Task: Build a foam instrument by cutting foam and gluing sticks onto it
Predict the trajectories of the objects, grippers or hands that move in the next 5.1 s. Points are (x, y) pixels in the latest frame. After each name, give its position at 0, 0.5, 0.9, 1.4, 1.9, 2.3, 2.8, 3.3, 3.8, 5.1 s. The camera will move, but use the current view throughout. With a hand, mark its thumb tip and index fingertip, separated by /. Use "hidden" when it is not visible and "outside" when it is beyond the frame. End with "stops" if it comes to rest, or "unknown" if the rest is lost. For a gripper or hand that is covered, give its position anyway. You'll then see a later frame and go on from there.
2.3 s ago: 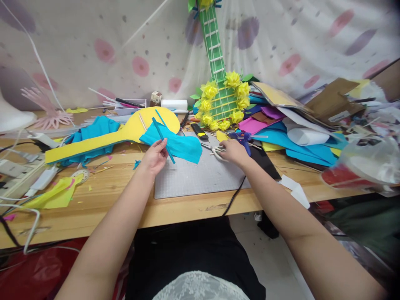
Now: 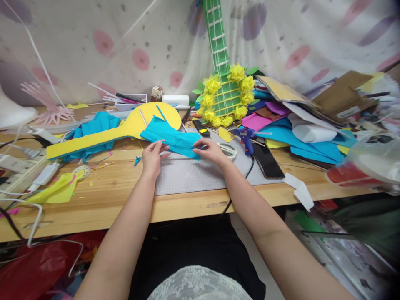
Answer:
thin blue paper-wrapped stick: (179, 148) (167, 143) (166, 143) (162, 147) (164, 144) (177, 152) (180, 159) (185, 155) (168, 144) (147, 140)
left hand: (162, 141)/(164, 141) (164, 141)/(167, 143) (165, 143)/(164, 144) (160, 145)/(159, 147) (161, 141)/(160, 142) (163, 139)/(163, 141) (160, 138)/(164, 141) (173, 144)/(170, 145) (147, 140)/(148, 143) (160, 141)/(156, 144)
right hand: (192, 150)/(193, 148) (167, 142)/(168, 144) (166, 142)/(168, 145) (162, 149)/(162, 149) (164, 144)/(165, 145) (166, 143)/(168, 144) (166, 150)/(168, 146) (173, 148)/(175, 142) (180, 152)/(180, 146) (237, 138)/(243, 138)

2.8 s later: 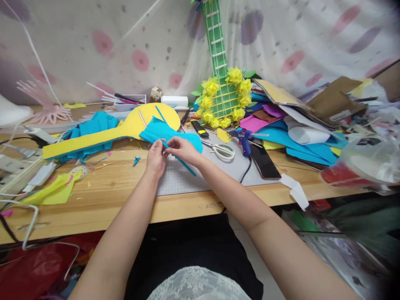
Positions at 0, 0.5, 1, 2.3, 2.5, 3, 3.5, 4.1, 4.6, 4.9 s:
thin blue paper-wrapped stick: (179, 159) (185, 156) (168, 145) (147, 141) (146, 141) (148, 141) (150, 141) (150, 142) (153, 143) (153, 143)
blue hot glue gun: (242, 137) (242, 137) (242, 137) (242, 134) (242, 130) (240, 127) (240, 127) (233, 112) (202, 137) (200, 138)
left hand: (160, 139)/(164, 142) (172, 144)/(170, 146) (147, 141)/(147, 143) (160, 141)/(156, 145) stops
right hand: (166, 150)/(167, 147) (172, 148)/(174, 143) (179, 153)/(180, 147) (235, 140)/(241, 140) (237, 135)/(241, 136) (235, 131)/(237, 136) (234, 131)/(236, 135) (227, 121)/(233, 123) (198, 145)/(200, 144) (195, 146)/(198, 145)

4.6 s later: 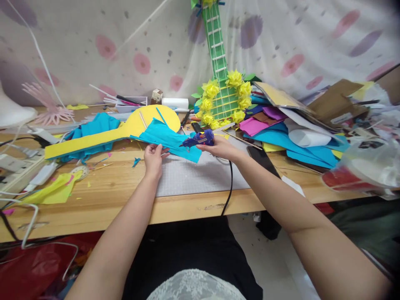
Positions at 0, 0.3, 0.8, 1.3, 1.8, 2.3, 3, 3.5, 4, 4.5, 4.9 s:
blue hot glue gun: (201, 139) (199, 140) (198, 140) (197, 139) (196, 139) (196, 139) (194, 138) (192, 137) (189, 137) (187, 135) (186, 135)
right hand: (197, 146)/(199, 145) (195, 147)/(197, 146) (194, 147)/(195, 146) (193, 147)/(193, 144) (193, 147)/(192, 143) (193, 147)/(192, 143) (191, 146)/(190, 142) (189, 146)/(189, 141) (186, 145)/(187, 141) (184, 144)/(185, 140) (183, 144)/(184, 139)

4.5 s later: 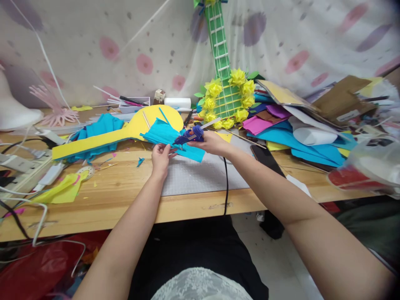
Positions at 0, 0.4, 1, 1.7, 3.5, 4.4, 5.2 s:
thin blue paper-wrapped stick: (162, 143) (164, 143) (166, 144) (168, 144) (166, 144) (171, 146) (171, 147)
blue hot glue gun: (191, 135) (190, 135) (188, 134) (188, 133) hidden (243, 141) (243, 141)

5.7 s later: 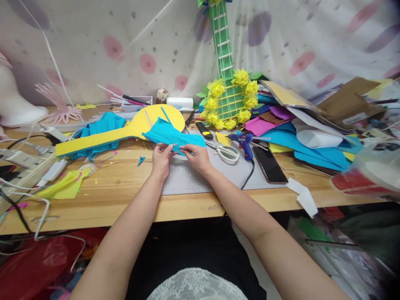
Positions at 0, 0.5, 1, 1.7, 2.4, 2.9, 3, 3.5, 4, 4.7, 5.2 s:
thin blue paper-wrapped stick: (169, 146) (172, 147) (176, 148) (176, 149) (173, 148) (173, 150) (173, 151) (171, 151) (174, 152) (178, 148) (178, 151)
left hand: (173, 144)/(166, 145) (177, 146)/(172, 147) (179, 148)/(176, 146) (182, 152)/(177, 144) (178, 148)/(172, 135) (175, 148)/(166, 132) (175, 147)/(165, 132) (168, 144)/(163, 131) (164, 138)/(166, 146) (175, 142)/(180, 144) (179, 146)/(172, 152)
right hand: (181, 150)/(178, 149) (181, 150)/(180, 149) (181, 152)/(180, 153) (182, 154)/(181, 153) (182, 156)/(182, 157) (182, 156)/(181, 157) (181, 156)/(182, 156) (181, 157)/(181, 159) (183, 155)/(183, 155) (182, 154)/(178, 150) (180, 155)/(176, 155)

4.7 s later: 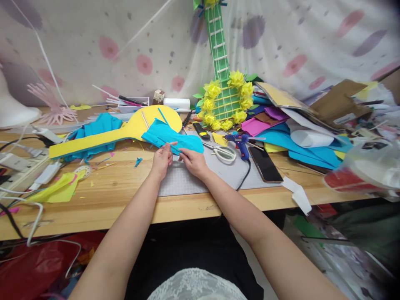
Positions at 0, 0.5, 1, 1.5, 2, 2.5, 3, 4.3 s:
left hand: (172, 143)/(178, 145) (176, 147)/(170, 153) (179, 149)/(175, 154) (178, 148)/(177, 149) (173, 145)/(172, 148) (162, 141)/(159, 141) (167, 144)/(166, 143) (162, 139)/(163, 138)

